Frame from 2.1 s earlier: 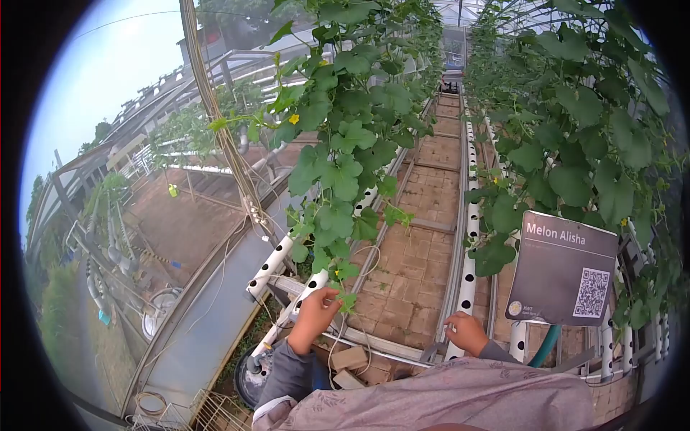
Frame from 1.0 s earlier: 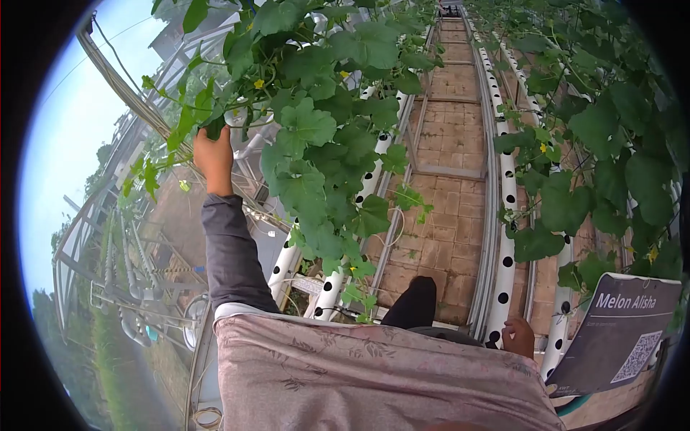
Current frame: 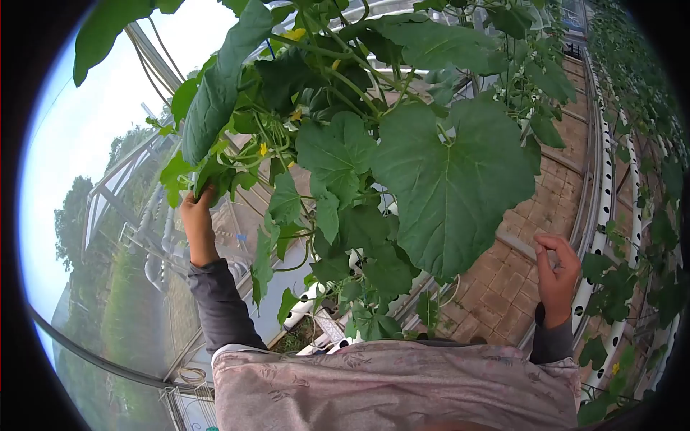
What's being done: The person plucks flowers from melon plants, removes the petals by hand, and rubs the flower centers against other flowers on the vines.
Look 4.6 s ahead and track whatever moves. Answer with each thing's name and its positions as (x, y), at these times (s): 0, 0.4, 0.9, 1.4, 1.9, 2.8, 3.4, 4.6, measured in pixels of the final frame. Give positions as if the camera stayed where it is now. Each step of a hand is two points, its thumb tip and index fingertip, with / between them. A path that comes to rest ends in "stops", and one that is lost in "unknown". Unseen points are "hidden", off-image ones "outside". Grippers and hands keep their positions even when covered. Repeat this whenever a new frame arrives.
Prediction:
yellow melon flower: hidden hidden hidden (220, 248) (220, 248) hidden hidden (406, 184)
broad green melon leaf: (213, 178) (209, 197) (216, 219) (259, 231) (280, 254) (250, 241) stops
left hand: (208, 188)/(209, 182) (203, 202)/(201, 197) (219, 242)/(216, 240) (299, 287)/(292, 274) (242, 257)/(245, 246) (243, 236)/(240, 227) (189, 204)/(193, 204) (322, 198)/(311, 202)
right hand: (543, 247)/(542, 240) (470, 60)/(468, 35) (458, 185)/(447, 153) (297, 288)/(254, 239) (325, 215)/(311, 206) (369, 220)/(359, 209) (393, 199)/(384, 186) (430, 193)/(432, 187)

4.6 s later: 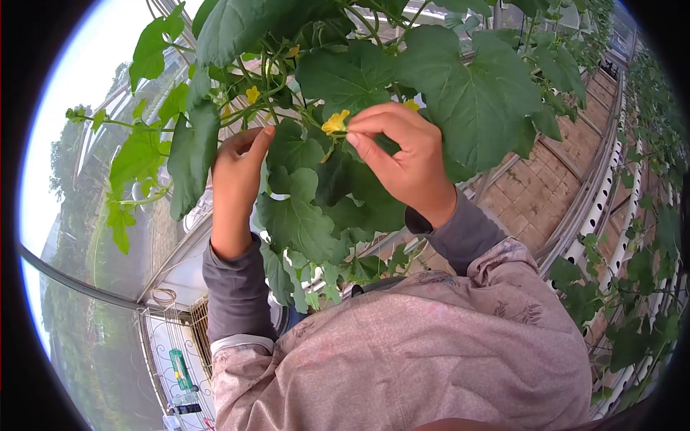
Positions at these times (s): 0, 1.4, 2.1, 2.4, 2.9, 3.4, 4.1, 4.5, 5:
yellow melon flower: (335, 123) hidden hidden hidden (384, 129) hidden hidden (421, 56) (401, 71)
left hand: (268, 129)/(265, 131) (186, 116)/(193, 110) (186, 113)/(186, 117) (198, 119)/(190, 128) (212, 122)/(200, 136) (372, 66)/(368, 36) (385, 10)/outside (346, 61)/(338, 38) (289, 110)/(262, 113)
right hand: (358, 134)/(358, 129) (357, 89)/(358, 87) (389, 103)/(383, 98) (407, 119)/(398, 110) (397, 133)/(398, 132) (388, 164)/(363, 145) (463, 108)/(463, 103) (438, 60)/(437, 55) (423, 70)/(420, 66)

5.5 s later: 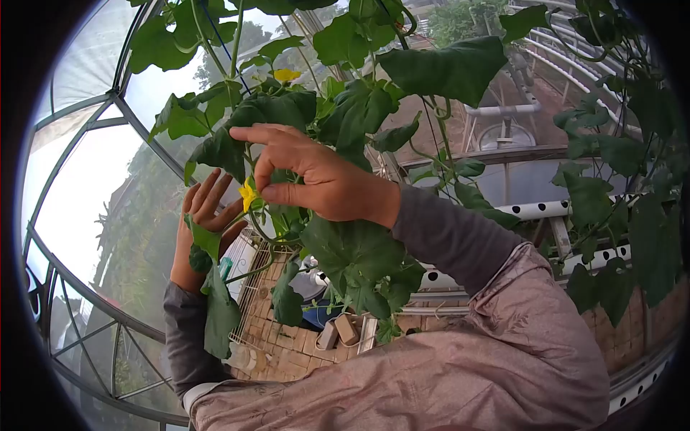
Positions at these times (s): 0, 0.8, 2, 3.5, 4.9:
yellow melon flower: (247, 195) (250, 235) (324, 98) (338, 97) (313, 96)
left hand: (236, 221)/(240, 195) (286, 110)/(299, 109) (318, 101)/(318, 105) (327, 120)/(327, 117) (308, 99)/(318, 98)
right hand: (265, 196)/(266, 189) (261, 238)/(266, 232) (336, 107)/(341, 96) (340, 92)/(339, 101) (325, 106)/(323, 96)

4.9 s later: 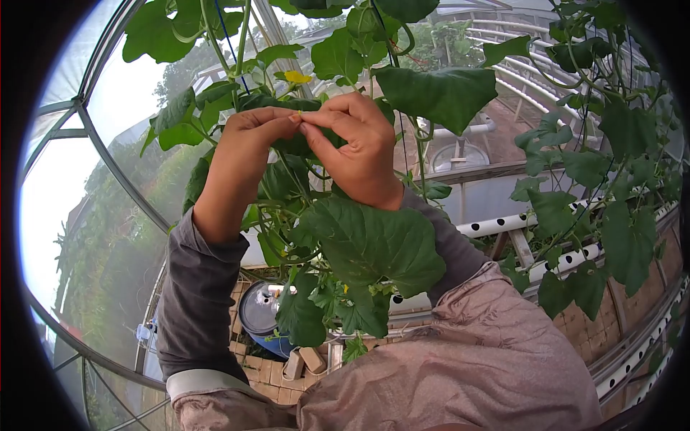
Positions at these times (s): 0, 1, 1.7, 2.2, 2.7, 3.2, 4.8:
left hand: (293, 119)/(302, 120) (277, 103)/(258, 92) (261, 108)/(256, 104) (269, 104)/(264, 99) (269, 104)/(263, 98) unknown
right hand: (311, 129)/(312, 117) (302, 74)/(302, 73) (276, 101)/(279, 96) (281, 99)/(284, 95) stops

